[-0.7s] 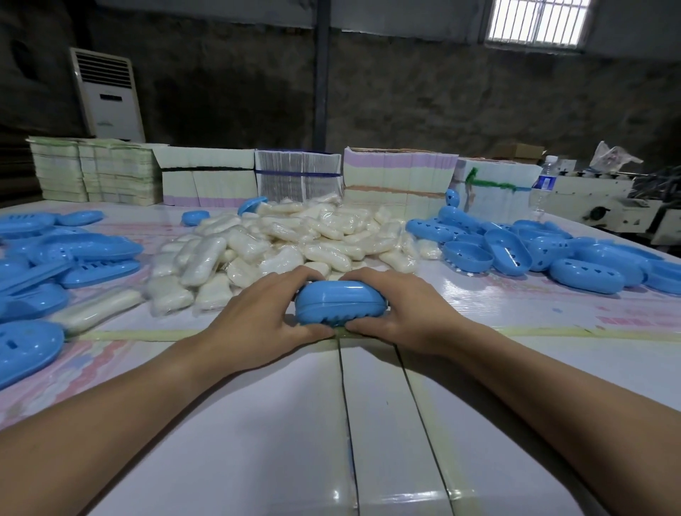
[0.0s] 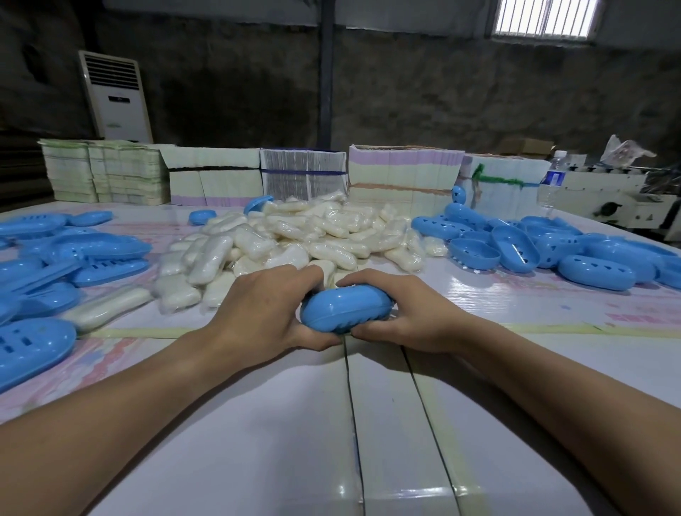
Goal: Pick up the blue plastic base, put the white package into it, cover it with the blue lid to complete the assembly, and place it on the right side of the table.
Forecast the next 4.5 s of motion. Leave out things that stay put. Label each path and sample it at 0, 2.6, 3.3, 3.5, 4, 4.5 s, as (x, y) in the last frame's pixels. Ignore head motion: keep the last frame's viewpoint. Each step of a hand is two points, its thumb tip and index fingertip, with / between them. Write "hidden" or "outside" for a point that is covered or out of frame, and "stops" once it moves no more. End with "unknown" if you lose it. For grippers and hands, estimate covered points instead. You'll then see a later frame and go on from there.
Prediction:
assembled blue soap box: (346, 307) hidden hidden outside outside hidden

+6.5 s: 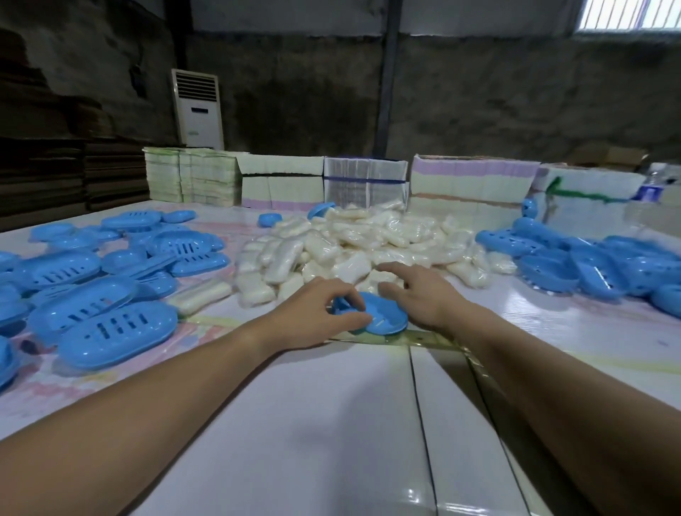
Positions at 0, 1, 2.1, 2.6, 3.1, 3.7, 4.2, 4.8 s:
blue slotted soap box base: (370, 314) (381, 316) (432, 320) (441, 323) (447, 326) (454, 332) (447, 327) (435, 326)
white wrapped soap bar: (375, 283) (375, 283) (402, 309) (409, 315) (406, 317) (401, 315) (396, 314) (397, 320)
blue lid with heart holes: (547, 272) (547, 272) (547, 272) (549, 274) (532, 264) (424, 313) (433, 306) (432, 316)
left hand: (372, 315)/(364, 314) (376, 333)/(367, 282) (421, 331)/(399, 305) (427, 340)/(410, 304) (427, 343)/(413, 309) (437, 346)/(431, 310) (442, 339)/(444, 305) (439, 343)/(423, 291)
right hand: (380, 282)/(376, 266) (398, 275)/(394, 251) (431, 306)/(427, 291) (544, 294)/(546, 275) (538, 279)/(535, 273) (460, 279)/(443, 285) (446, 335)/(433, 281) (441, 330)/(433, 301)

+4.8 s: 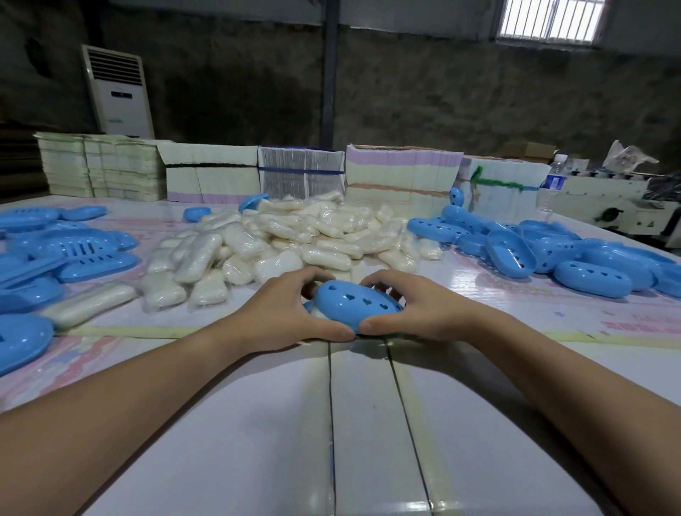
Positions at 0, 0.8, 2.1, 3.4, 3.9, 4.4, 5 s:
blue slotted soap box base: (332, 317) (348, 300) (358, 277) hidden hidden outside hidden
blue lid with heart holes: (356, 305) (363, 284) (358, 290) hidden hidden outside hidden
left hand: (355, 333)/(344, 280) (347, 292)/(345, 244) (347, 300)/(339, 269) unknown
right hand: (359, 319)/(355, 290) (364, 320)/(347, 281) (361, 305)/(359, 272) unknown

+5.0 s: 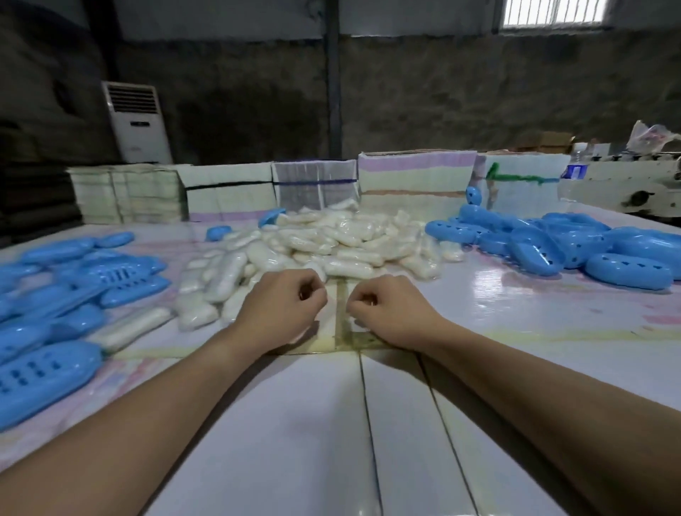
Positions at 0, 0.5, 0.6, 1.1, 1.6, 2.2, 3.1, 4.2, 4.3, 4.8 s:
blue slotted soap box base: (135, 290) (135, 290) (135, 290) (147, 286) (142, 291) (234, 224) (349, 325) (350, 326) (351, 327) (373, 320)
white wrapped soap bar: (348, 268) (348, 268) (348, 268) (348, 268) (348, 268) (348, 268) (348, 268) (368, 263) (363, 294) (365, 300)
left hand: (321, 290)/(324, 301) (176, 284)/(160, 265) (146, 291)/(123, 272) (168, 290)/(158, 271) (173, 288)/(156, 273) (258, 237)/(234, 196) (355, 340)/(343, 295) (355, 339)/(340, 288) (354, 339)/(338, 285) (372, 331)/(360, 286)
right hand: (351, 300)/(348, 313) (327, 325)/(314, 330) (327, 327)/(314, 331) (323, 329)/(310, 333) (323, 328)/(309, 333) (327, 323)/(315, 328) (363, 266)/(360, 251) (358, 256)/(365, 218) (357, 278)/(370, 247) (381, 275)/(395, 290)

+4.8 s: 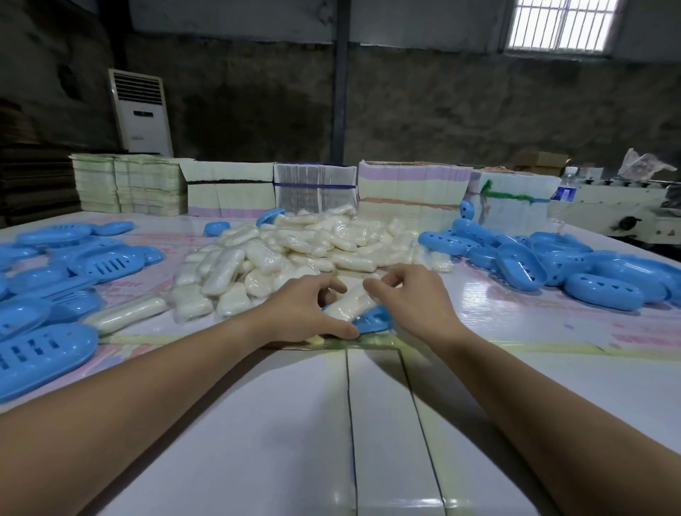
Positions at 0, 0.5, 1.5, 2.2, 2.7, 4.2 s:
blue slotted soap box base: (360, 320) (354, 326) (373, 317) (374, 319) (363, 324) (354, 318)
white wrapped soap bar: (353, 302) (353, 315) (359, 313) (358, 314) (341, 314) hidden
blue lid with heart holes: (519, 267) (519, 267) (515, 268) (403, 267) (376, 310) (356, 306)
left hand: (358, 332)/(350, 289) (351, 331)/(346, 292) (354, 332)/(352, 298) (351, 333)/(346, 283) (357, 334)/(351, 281) (348, 320)/(345, 288)
right hand: (370, 280)/(383, 295) (385, 305)/(373, 303) (486, 289)/(499, 286) (412, 259)/(408, 242) (375, 320)/(367, 282) (368, 321)/(361, 278)

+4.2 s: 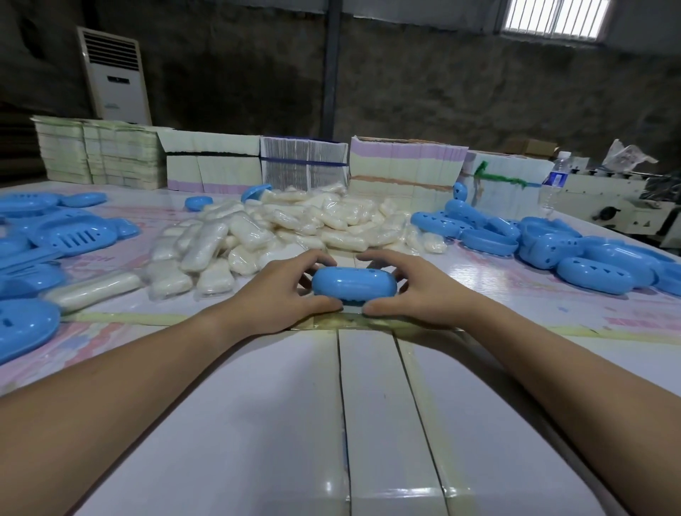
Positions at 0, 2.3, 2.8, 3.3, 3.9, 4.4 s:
blue slotted soap box base: (353, 294) outside outside hidden hidden hidden
blue lid with heart holes: (353, 281) outside outside hidden hidden hidden
blue slotted soap box base: (26, 260) hidden hidden hidden hidden outside
right hand: (361, 301)/(354, 255) outside (468, 258)/(464, 261) (313, 259)/(303, 261) (256, 307)/(244, 294) (259, 308)/(246, 300)

